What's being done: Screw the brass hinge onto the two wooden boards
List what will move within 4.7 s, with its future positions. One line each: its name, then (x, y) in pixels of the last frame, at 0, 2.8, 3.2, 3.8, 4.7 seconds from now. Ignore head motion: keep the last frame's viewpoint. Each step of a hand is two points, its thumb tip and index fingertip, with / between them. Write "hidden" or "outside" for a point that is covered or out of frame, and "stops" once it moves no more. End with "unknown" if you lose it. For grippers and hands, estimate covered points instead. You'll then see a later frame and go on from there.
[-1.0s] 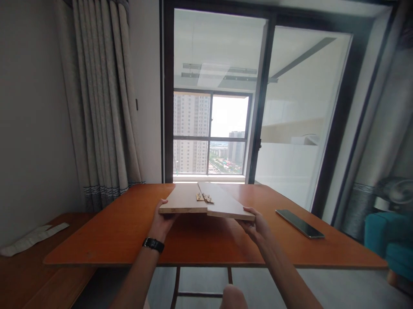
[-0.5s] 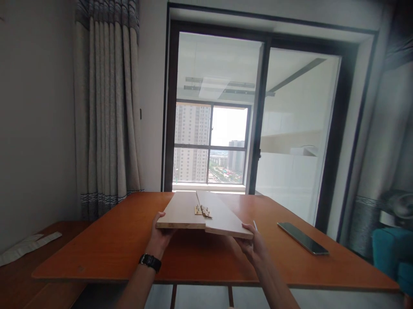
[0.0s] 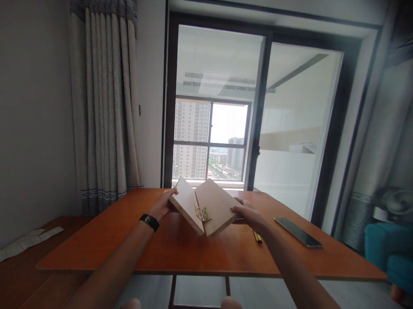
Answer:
hinged pair of wooden boards: (201, 209) (200, 213) (202, 210) (197, 218) (210, 215)
left hand: (180, 193)/(180, 191) (171, 215)/(174, 210) (171, 217)/(174, 214) (186, 217)/(186, 212) (179, 222)/(182, 219)
right hand: (230, 211)/(228, 201) (236, 228)/(238, 227) (238, 213)/(241, 206) (200, 205)/(197, 192) (248, 231)/(250, 225)

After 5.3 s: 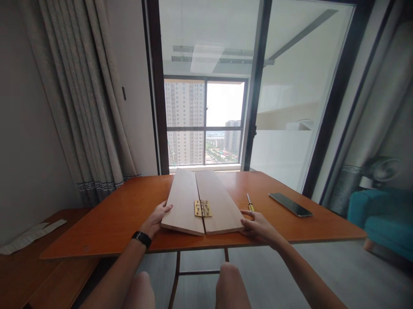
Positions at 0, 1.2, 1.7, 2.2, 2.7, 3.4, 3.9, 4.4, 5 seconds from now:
hinged pair of wooden boards: (201, 203) (202, 204) (202, 205) (203, 206) (204, 203) (212, 198) (227, 200) (226, 202) (230, 202)
yellow and black screwdriver: (250, 205) (250, 205) (250, 205) (250, 205) (250, 205) (250, 205) (250, 205) (261, 208) (271, 211)
right hand: (238, 222)/(239, 212) (253, 210)/(246, 214) (249, 222)/(234, 209) (238, 235)/(235, 212) (241, 229)/(238, 212) (251, 221)/(248, 218) (268, 224)/(266, 222) unknown

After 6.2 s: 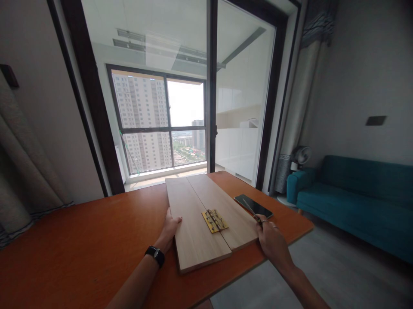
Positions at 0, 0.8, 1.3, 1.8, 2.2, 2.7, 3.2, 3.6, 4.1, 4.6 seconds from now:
yellow and black screwdriver: (256, 218) (255, 218) (253, 216) (252, 215) (249, 210) (248, 213) (257, 223) stops
left hand: (182, 218)/(178, 208) (202, 240)/(200, 223) (187, 220)/(184, 209) (184, 218)/(179, 205) (210, 257)/(211, 238) (220, 262)/(219, 243) (153, 257)/(155, 245) (138, 255)/(144, 249) (127, 260)/(133, 244) (127, 261)/(133, 244)
right hand: (259, 222)/(255, 218) (256, 221)/(250, 215) (255, 219)/(250, 212) (252, 218)/(247, 213) (244, 212)/(245, 210) (245, 215)/(242, 211) (224, 220)/(218, 212) (132, 256)/(124, 252) (133, 255)/(133, 237) (131, 259)/(135, 246)

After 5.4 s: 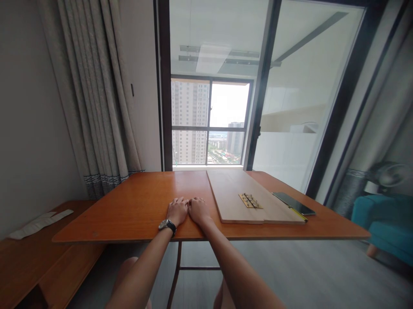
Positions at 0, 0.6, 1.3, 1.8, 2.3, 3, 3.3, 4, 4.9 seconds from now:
right hand: (187, 206)/(189, 202) (187, 206)/(190, 203) (187, 206)/(190, 203) (187, 206)/(189, 200) (187, 207)/(189, 203) (187, 207)/(189, 203) (187, 206)/(189, 201) (187, 207)/(189, 204) (219, 203)/(211, 198)

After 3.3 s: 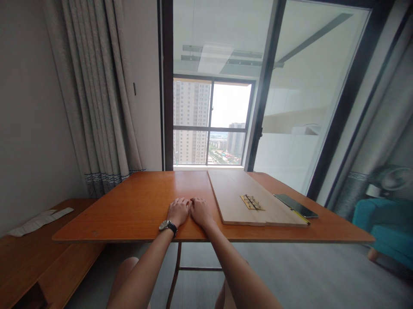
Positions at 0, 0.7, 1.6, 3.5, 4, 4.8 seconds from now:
hinged pair of wooden boards: (247, 197) (247, 197) (247, 197) (243, 199) (227, 199) (193, 200)
yellow and black screwdriver: (296, 214) (296, 214) (296, 214) (288, 206) (267, 188) (228, 196)
left hand: (188, 205)/(189, 203) (188, 205)/(189, 204) (189, 205)/(189, 205) (220, 199)/(214, 186) (200, 194)/(196, 183) (166, 202)/(162, 194)
right hand: (188, 206)/(190, 202) (188, 208)/(190, 204) (221, 204)/(212, 199) (287, 207)/(289, 213) (263, 193)/(264, 193) (225, 202)/(226, 206)

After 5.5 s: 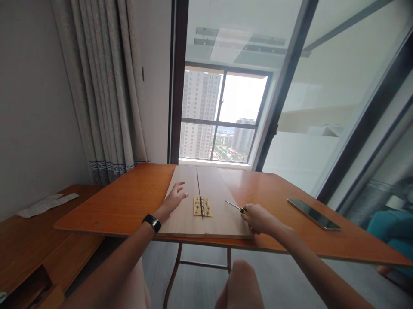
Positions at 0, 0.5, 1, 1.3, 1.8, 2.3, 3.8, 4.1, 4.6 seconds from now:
yellow and black screwdriver: (240, 209) (236, 210) (240, 208) (235, 191) (212, 187) (206, 187) stops
left hand: (186, 193)/(185, 184) (176, 189)/(175, 185) (179, 190)/(178, 185) (183, 182)/(184, 178) (188, 187)/(190, 186) stops
right hand: (243, 216)/(246, 223) (238, 213)/(237, 217) (243, 211)/(241, 211) (239, 189)/(240, 187) (221, 185)/(216, 177) (216, 184)/(210, 178) (215, 180)/(206, 191) (217, 181)/(209, 189) (219, 181)/(208, 192)

